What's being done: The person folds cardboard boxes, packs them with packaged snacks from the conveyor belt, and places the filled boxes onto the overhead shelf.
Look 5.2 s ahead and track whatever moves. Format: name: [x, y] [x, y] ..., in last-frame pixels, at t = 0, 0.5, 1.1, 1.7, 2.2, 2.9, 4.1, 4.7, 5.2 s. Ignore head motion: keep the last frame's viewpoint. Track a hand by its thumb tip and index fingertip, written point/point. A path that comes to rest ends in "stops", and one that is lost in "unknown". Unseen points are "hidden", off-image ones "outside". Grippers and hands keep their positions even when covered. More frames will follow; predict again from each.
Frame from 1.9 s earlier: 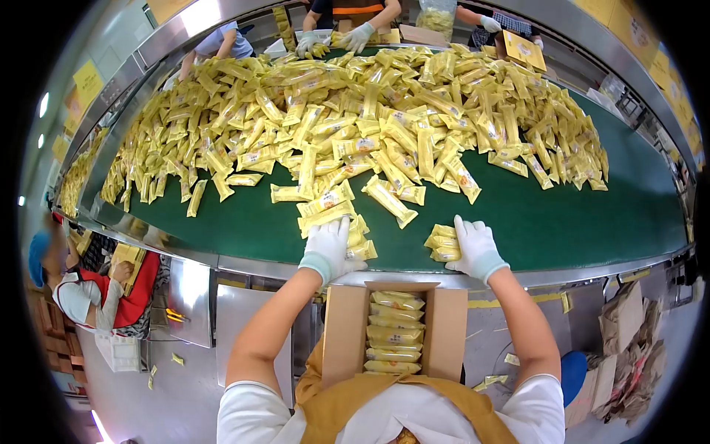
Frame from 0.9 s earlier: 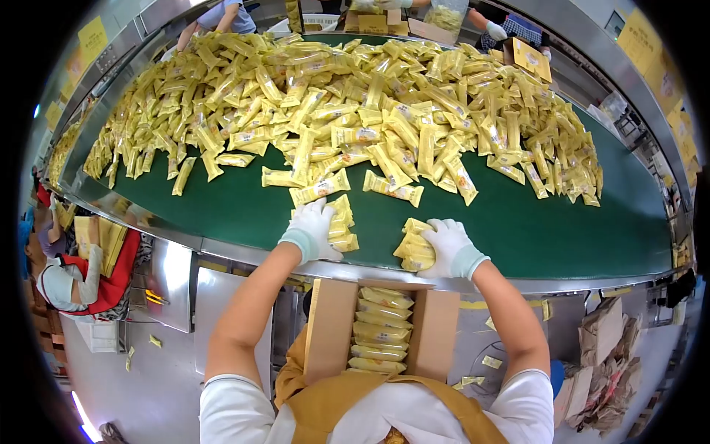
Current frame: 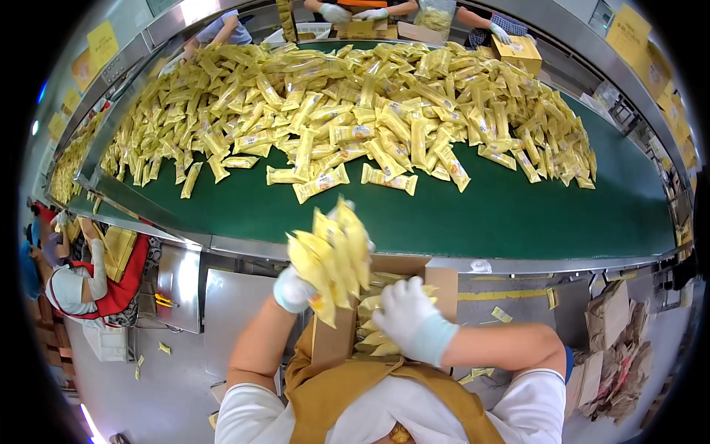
bunch of yellow snack packets: [331, 258] [401, 297] [388, 289] [388, 289] [388, 289] [388, 289] hidden hidden hidden
bunch of yellow snack packets: [384, 322] [371, 352] [384, 333] [384, 333] [384, 333] [384, 333] hidden hidden hidden
bunch of yellow snack packets: hidden hidden hidden [344, 202] [372, 194] [347, 195] [393, 290] [386, 302] [390, 302]
bunch of yellow snack packets: hidden hidden hidden [390, 182] [440, 226] [439, 200] [374, 342] [395, 356] [396, 356]
left hand: [323, 267]/[352, 211] [401, 316]/[411, 267] [351, 231]/[366, 231] [346, 215]/[337, 185] [370, 213]/[362, 197] [349, 211]/[341, 196] [377, 315]/[387, 258] [393, 358]/[402, 315] [400, 365]/[410, 320]
right hand: [401, 330]/[391, 312] [388, 361]/[366, 332] [432, 218]/[425, 219] [395, 191]/[393, 158] [443, 235]/[454, 215] [444, 221]/[452, 207] [382, 355]/[374, 346] [409, 365]/[418, 358] [407, 283]/[410, 275]

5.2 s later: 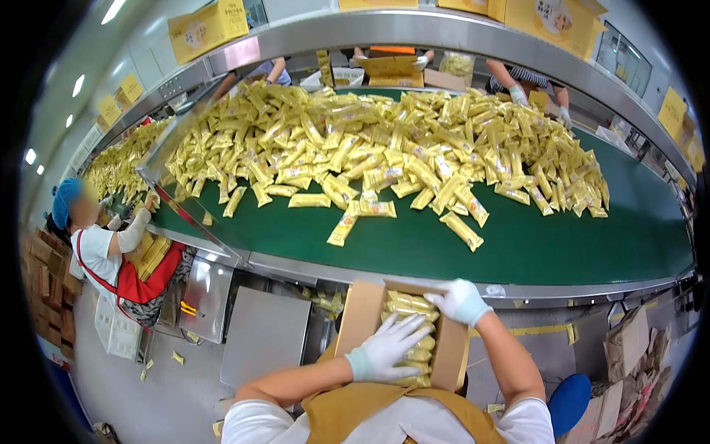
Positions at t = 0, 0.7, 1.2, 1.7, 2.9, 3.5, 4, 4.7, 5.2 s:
yellow cardboard box: [406, 336] [432, 259] outside hidden hidden hidden hidden hidden hidden
yellow cardboard box: hidden [404, 344] [404, 344] [404, 344] [443, 340] [420, 340] [416, 327] [436, 318] [407, 336]
bunch of yellow snack packets: [410, 311] [454, 253] hidden hidden hidden hidden hidden hidden hidden
bunch of yellow snack packets: [413, 361] [401, 263] hidden hidden hidden hidden hidden hidden hidden
left hand: [416, 370]/[428, 327] [397, 303]/[400, 284] outside [408, 104]/[395, 71] [366, 372]/[397, 372] [390, 373]/[369, 361] [410, 322]/[410, 283] [393, 313]/[395, 272] [379, 320]/[375, 318]
right hand: [426, 298]/[430, 292] [487, 262]/[486, 263] outside [466, 67]/[471, 46] [533, 304]/[534, 287] [481, 342]/[482, 331] [441, 358]/[454, 301] [485, 318]/[480, 306] [427, 341]/[447, 298]

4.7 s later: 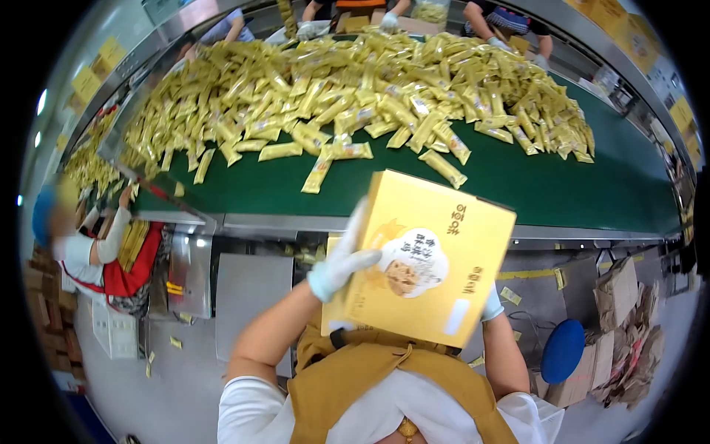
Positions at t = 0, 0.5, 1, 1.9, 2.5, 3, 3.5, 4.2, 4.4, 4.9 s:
yellow cardboard box: [424, 261] [396, 283] [393, 278] stops
bunch of yellow snack packets: hidden hidden hidden [377, 152] [337, 199] [382, 178] [373, 159] [382, 177] [381, 180] [314, 165]
bunch of yellow snack packets: hidden hidden hidden [431, 152] [467, 169] [438, 181] [398, 192] [468, 199] [464, 196] [425, 184]
left hand: [377, 256]/[376, 212] [364, 267]/[359, 266] [348, 268]/[338, 249] [383, 162]/[387, 148] [332, 212]/[345, 181] [379, 193]/[380, 172] [362, 175]/[359, 154] [385, 199]/[379, 159] [380, 201]/[375, 159] [331, 165]/[312, 158]
right hand: [477, 259]/[470, 247] [417, 286]/[434, 238] [429, 276]/[437, 254] [418, 148]/[425, 138] [469, 183]/[474, 166] [447, 196]/[442, 175] [410, 186]/[410, 183] [469, 221]/[482, 184] [472, 215]/[473, 181] [438, 200]/[430, 174]

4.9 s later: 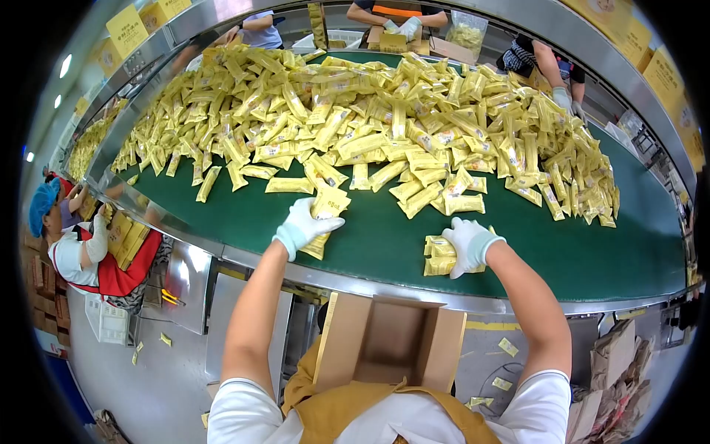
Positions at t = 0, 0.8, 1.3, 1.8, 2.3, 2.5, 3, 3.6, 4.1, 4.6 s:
bunch of yellow snack packets: [324, 218] [345, 236] [344, 235] [345, 236] [320, 238] [327, 273] [414, 340] [399, 325] stops
bunch of yellow snack packets: [444, 254] [507, 290] [461, 268] [467, 269] [472, 283] [406, 353] [371, 371] [372, 372] [389, 362] [389, 362]
left hand: [342, 223]/[323, 207] [351, 262]/[336, 224] [352, 263]/[335, 222] [353, 263]/[337, 216] [336, 244]/[315, 208] [324, 306]/[338, 242] [413, 375]/[424, 300] [400, 348]/[422, 311] [410, 182]/[409, 170] [423, 189]/[423, 168]
right hand: [455, 275]/[451, 242] [507, 308]/[518, 277] [464, 291]/[472, 254] [464, 296]/[478, 251] [464, 318]/[497, 251] [414, 367]/[401, 330] [384, 387]/[375, 358] [371, 395]/[384, 370] [477, 214]/[478, 197] [436, 209]/[451, 189]

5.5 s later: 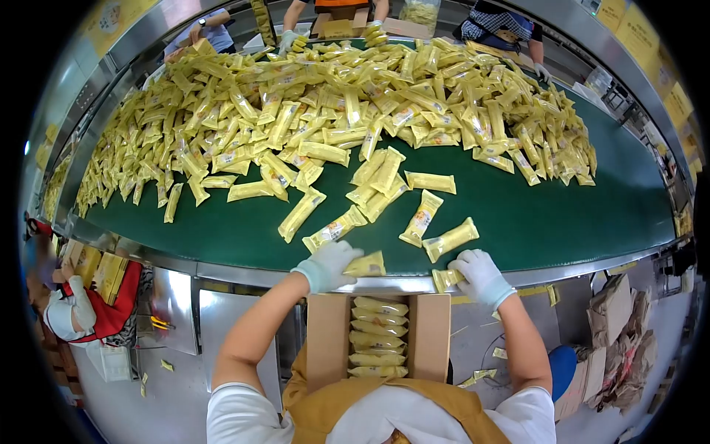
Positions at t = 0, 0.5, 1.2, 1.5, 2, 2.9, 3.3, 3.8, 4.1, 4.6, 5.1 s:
bunch of yellow snack packets: [362, 265] [342, 225] [319, 222] [319, 222] [303, 216] [403, 227] [414, 232] [362, 229] [317, 227] [297, 281] [390, 333]
bunch of yellow snack packets: [450, 279] [441, 240] [419, 231] [420, 233] [377, 211] [455, 266] [450, 260] [439, 241] [467, 248] [367, 346] [364, 363]
left hand: [354, 282]/[360, 256] [339, 241]/[328, 227] [326, 235]/[315, 210] [333, 241]/[303, 201] [303, 213]/[314, 202] [396, 253]/[399, 214] [417, 262]/[407, 226] [372, 254]/[354, 200] [332, 219]/[315, 201] [245, 254]/[300, 244] [386, 340]/[399, 305]
right hand: [460, 280]/[453, 266] [452, 245]/[444, 232] [421, 248]/[417, 221] [426, 256]/[422, 213] [387, 233]/[379, 197] [465, 289]/[464, 258] [456, 281]/[462, 243] [437, 265]/[454, 215] [484, 234]/[461, 234] [382, 380]/[356, 339] [368, 389]/[361, 352]

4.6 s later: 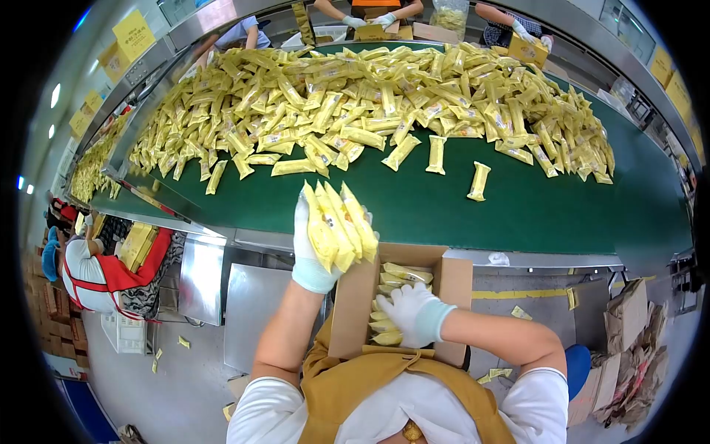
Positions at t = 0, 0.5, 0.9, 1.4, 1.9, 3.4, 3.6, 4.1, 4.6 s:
bunch of yellow snack packets: [338, 225] [416, 289] [414, 281] [407, 276] stops
bunch of yellow snack packets: [390, 319] [385, 339] [392, 327] [404, 324] [404, 324] [404, 324] [404, 324] hidden hidden
bunch of yellow snack packets: hidden hidden hidden [319, 160] [362, 203] [354, 218] [335, 206] [420, 296] [411, 303]
bunch of yellow snack packets: hidden hidden hidden hidden [436, 181] [452, 214] [450, 235] [388, 343] [415, 344]
left hand: [298, 195]/[345, 191] [411, 298]/[425, 260] [394, 314]/[421, 276] [338, 139]/[318, 137] [369, 214]/[374, 183] [350, 238]/[342, 204] [340, 224]/[323, 195] [407, 316]/[420, 280] [416, 360]/[418, 305]
right hand: [404, 338]/[383, 296] [389, 354]/[386, 317] [410, 343]/[411, 324] [437, 160]/[453, 144] [433, 207]/[429, 177] [457, 234]/[467, 201] [457, 268]/[469, 222] [394, 345]/[395, 335] [432, 271]/[448, 249]

